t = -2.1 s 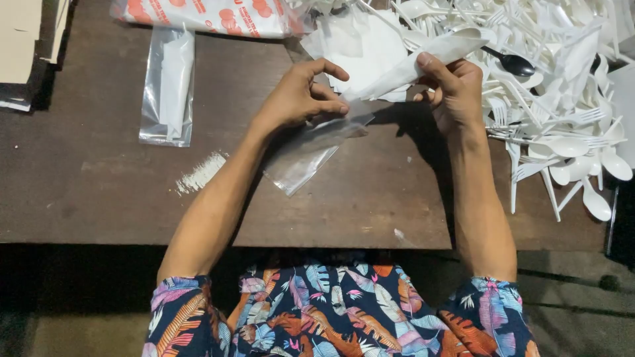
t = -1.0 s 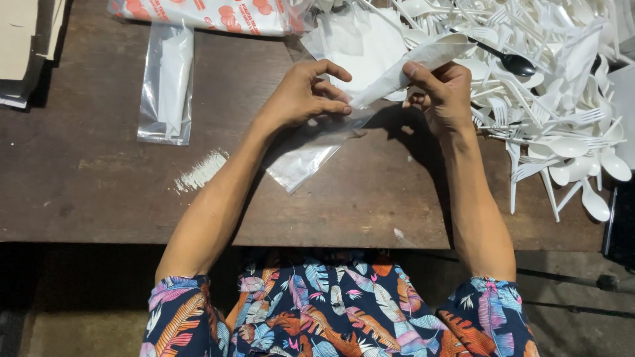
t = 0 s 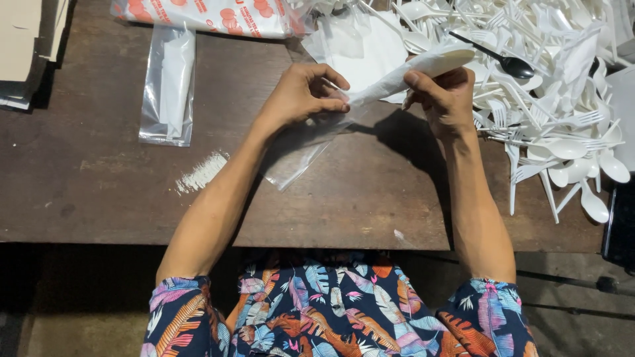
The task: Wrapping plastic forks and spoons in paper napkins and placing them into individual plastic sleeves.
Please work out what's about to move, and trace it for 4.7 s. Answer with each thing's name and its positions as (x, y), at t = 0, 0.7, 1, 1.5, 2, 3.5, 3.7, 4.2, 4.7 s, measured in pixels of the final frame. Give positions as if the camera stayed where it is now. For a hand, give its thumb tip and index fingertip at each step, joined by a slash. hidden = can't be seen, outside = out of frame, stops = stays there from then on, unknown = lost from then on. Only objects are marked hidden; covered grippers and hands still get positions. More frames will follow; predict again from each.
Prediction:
napkin-wrapped cutlery bundle: (405, 76) (404, 77) (394, 80) (375, 92) (370, 93) (338, 118) (331, 123) (325, 125) (331, 118)
clear plastic sleeve: (307, 148) (309, 148) (309, 148) (317, 147) (322, 145) (327, 137) (324, 137) (324, 137) (328, 130)
left hand: (351, 109)/(347, 90) (351, 106)/(347, 86) (352, 111)/(351, 87) (358, 111)/(358, 89) (359, 111)/(358, 80) (363, 106)/(358, 73) (364, 108)/(360, 72) (364, 104)/(358, 70) (362, 88)/(354, 64)
right hand: (406, 76)/(408, 76) (409, 72)/(413, 71) (397, 78)/(401, 76) (378, 81)/(382, 82) (410, 57)/(408, 61) (378, 80)/(377, 74) (369, 88)/(368, 83) (375, 82)/(377, 61) (370, 86)/(371, 82)

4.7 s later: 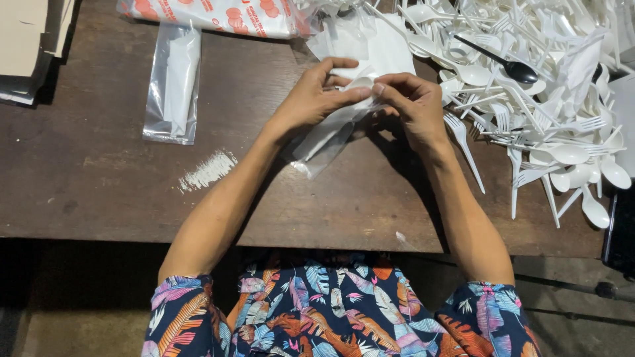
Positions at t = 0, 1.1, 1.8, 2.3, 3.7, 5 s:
napkin-wrapped cutlery bundle: (335, 119) (291, 102) (292, 106) (292, 102) (301, 92) (303, 102)
clear plastic sleeve: (332, 131) (291, 110) (290, 113) (291, 110) (301, 101) (302, 109)
paper-wrapped toothpick: hidden hidden hidden hidden (368, 32) (340, 51)
left hand: (368, 90)/(359, 66) (315, 81)/(314, 83) (310, 89)/(307, 84) (310, 93)/(308, 83) (322, 82)/(320, 68) (327, 89)/(326, 79)
right hand: (375, 88)/(376, 84) (348, 13)/(346, 15) (336, 11)/(342, 19) (332, 7)/(343, 15) (383, 13)/(396, 0) (356, 42)/(361, 30)

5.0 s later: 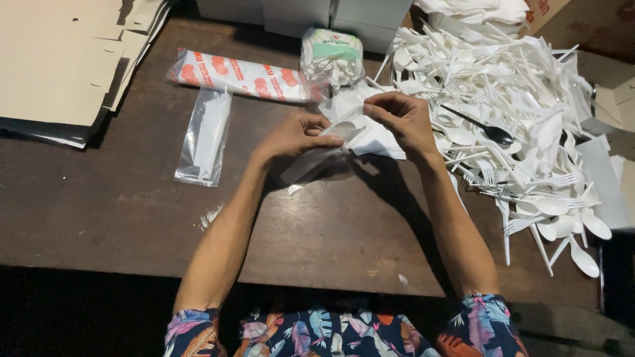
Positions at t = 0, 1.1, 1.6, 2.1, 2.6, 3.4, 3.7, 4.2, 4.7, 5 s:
napkin-wrapped cutlery bundle: (319, 153) (319, 155) (322, 157) (322, 159) (322, 158) (323, 156) (324, 153) (330, 148) (263, 140) (217, 148)
clear plastic sleeve: (317, 159) (317, 160) (320, 162) (320, 162) (320, 162) (322, 160) (323, 157) (327, 153) (263, 141) (217, 151)
paper-wrapped toothpick: (350, 114) (347, 121) (350, 125) (365, 115) (354, 115) (348, 117) hidden hidden hidden hidden
packed cutlery set in clear sleeve: (205, 137) (205, 137) (205, 137) (205, 137) (205, 137) (205, 137) (205, 137) (205, 137) (205, 137) (172, 131)
left hand: (340, 143)/(338, 135) (341, 145)/(339, 136) (344, 150)/(343, 138) (341, 145)/(341, 136) (342, 144)/(340, 136) (344, 141)/(341, 134) (347, 136)/(342, 131) (338, 140)/(334, 135) (264, 131)/(260, 134) (212, 132)/(209, 134)
right hand: (363, 108)/(367, 99) (359, 119)/(362, 94) (357, 127)/(359, 97) (378, 109)/(385, 89) (359, 120)/(362, 102) (356, 112)/(358, 76) (353, 119)/(368, 88) (347, 102)/(353, 101) (285, 101)/(289, 80) (233, 119)/(238, 77)

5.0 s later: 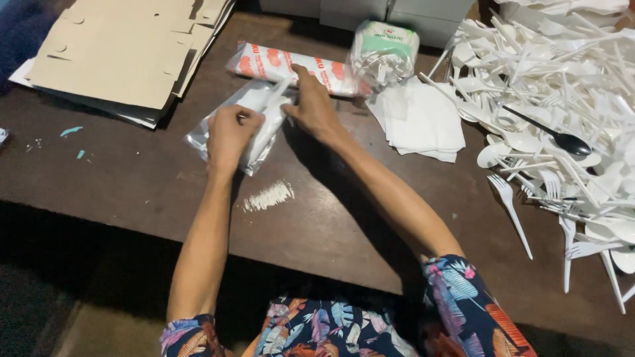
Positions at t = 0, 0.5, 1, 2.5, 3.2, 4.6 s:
napkin-wrapped cutlery bundle: (264, 134) (250, 126) stops
clear plastic sleeve: (264, 136) (247, 128) stops
packed cutlery set in clear sleeve: (226, 115) (210, 113) stops
white paper napkin: hidden (424, 105) (424, 105) (436, 120) (440, 119) (408, 150)
left hand: (261, 118)/(258, 120) (297, 109)/(292, 104) (387, 75)/(374, 77) (402, 134)/(407, 133) (403, 138)/(404, 130) (380, 118)/(391, 97)
right hand: (281, 107)/(290, 66) (322, 98)/(327, 93) (403, 106)/(404, 93) (456, 120)/(463, 112) (467, 125)/(474, 121) (435, 140)/(435, 125)

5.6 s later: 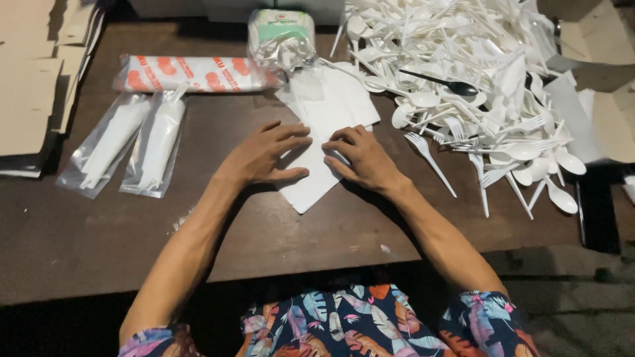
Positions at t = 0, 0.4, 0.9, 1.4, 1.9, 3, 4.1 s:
white plastic spoon: hidden hidden hidden hidden (512, 13) outside (355, 86)
white plastic fork: hidden hidden hidden hidden hidden outside (328, 142)
left hand: (306, 174)/(311, 143) (304, 181)/(311, 146) (306, 183)/(313, 150) (312, 174)/(319, 146) (312, 171)/(319, 145) (314, 173)/(318, 149) (293, 167)/(294, 144)
right hand: (328, 158)/(324, 149) (391, 97)/(392, 89) (397, 97)/(398, 91) (438, 51)/(443, 48) (482, 42)/(483, 43) outside (331, 108)/(328, 107)

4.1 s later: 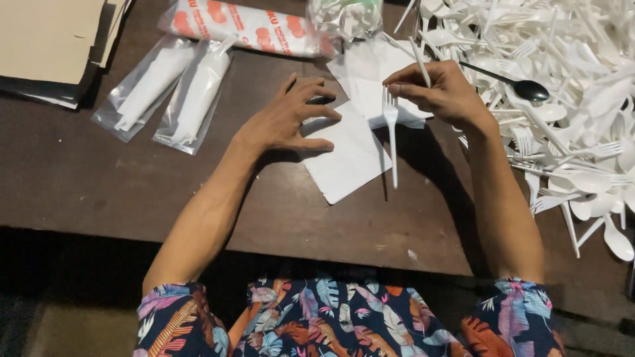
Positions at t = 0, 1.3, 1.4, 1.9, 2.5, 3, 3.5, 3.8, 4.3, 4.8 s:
white plastic spoon: (424, 69) (422, 123) (426, 122) (415, 119) (328, 163) stops
white plastic fork: (393, 133) (361, 133) (361, 133) (361, 133) (361, 133) (373, 135) (387, 127) (351, 135) (324, 150) (330, 160)
left hand: (332, 148)/(337, 123) (330, 168)/(326, 130) (333, 169)/(332, 129) (336, 173)/(320, 112) (301, 139)/(292, 134) (311, 150)/(294, 146) (306, 138)/(293, 136) (305, 124)/(302, 115) (328, 131)/(312, 107) (330, 131)/(311, 107)
right hand: (390, 90)/(385, 88) (424, 131)/(428, 121) (431, 130)/(435, 123) (426, 136)/(429, 127) (351, 160)/(348, 155) (380, 137)/(388, 134) (392, 136)/(402, 135) (371, 144)/(370, 137) (352, 152)/(351, 148) (359, 170)/(352, 160)

